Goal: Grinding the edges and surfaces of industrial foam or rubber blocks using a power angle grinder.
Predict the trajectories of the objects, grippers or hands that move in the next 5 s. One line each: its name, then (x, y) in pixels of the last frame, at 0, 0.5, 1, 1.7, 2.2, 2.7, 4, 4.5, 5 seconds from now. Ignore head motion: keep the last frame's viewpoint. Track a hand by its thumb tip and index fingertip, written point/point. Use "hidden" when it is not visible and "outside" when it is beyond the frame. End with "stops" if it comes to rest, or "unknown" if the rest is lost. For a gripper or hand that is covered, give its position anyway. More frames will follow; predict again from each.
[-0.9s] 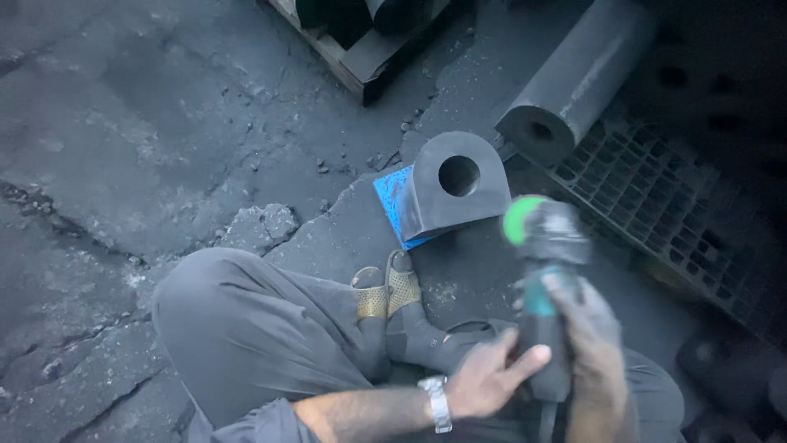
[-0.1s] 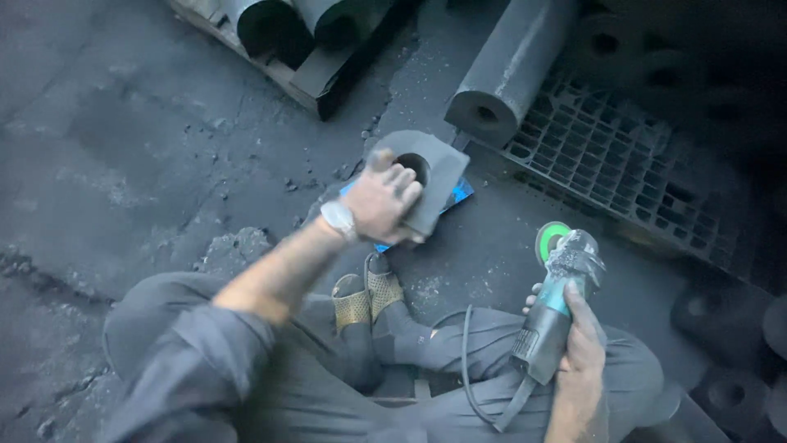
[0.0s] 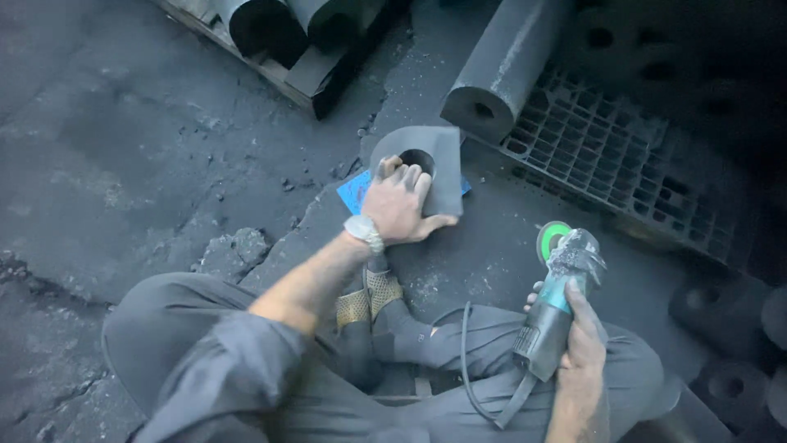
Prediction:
teal angle grinder with green disc: (553, 302) (557, 301) (541, 292) (366, 229) (353, 221) (428, 224) (585, 268) (573, 291) (572, 297)
dark D-shaped rubber block with hole: (416, 185) (409, 183) (414, 207) (421, 193) (421, 193) (421, 193) (415, 201) (404, 212) (393, 205)
left hand: (450, 225)/(420, 180) (412, 150)/(377, 161) (347, 188)/(351, 214) (359, 242)/(360, 250) (349, 235)/(346, 246) (425, 235)/(410, 242) (481, 216)/(461, 187) (475, 226)/(473, 216) (456, 244)/(459, 220)
right hand: (573, 285)/(546, 284) (573, 288)/(549, 285) (546, 288)/(529, 276) (355, 211)/(360, 218) (346, 198)/(346, 211) (429, 202)/(420, 214) (611, 250)/(580, 251) (609, 278)/(571, 272) (609, 283)/(567, 277)

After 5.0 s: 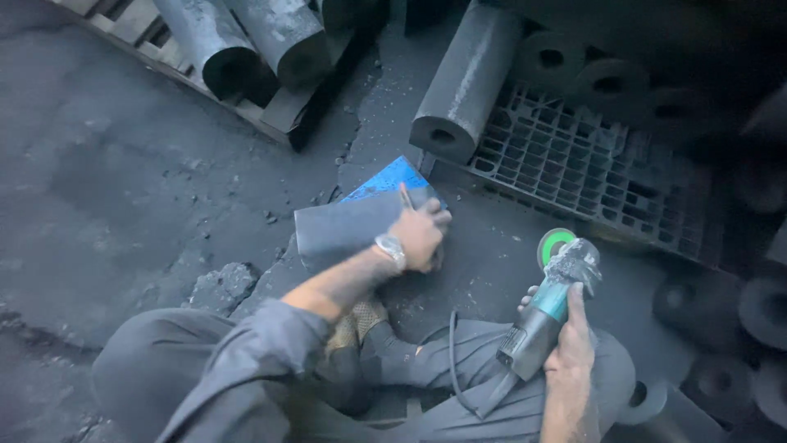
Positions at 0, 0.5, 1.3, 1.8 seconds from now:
teal angle grinder with green disc: (550, 303) (550, 304) (529, 303) (529, 299)
dark D-shaped rubber block with hole: (365, 229) (322, 223) (284, 242) (272, 231)
left hand: (432, 260)/(433, 237) (381, 215)/(363, 176) (342, 241)/(301, 231) (310, 219)/(274, 219)
right hand: (582, 286)/(545, 283) (577, 283)/(543, 280) (553, 278)/(521, 282) (552, 274)/(518, 282)

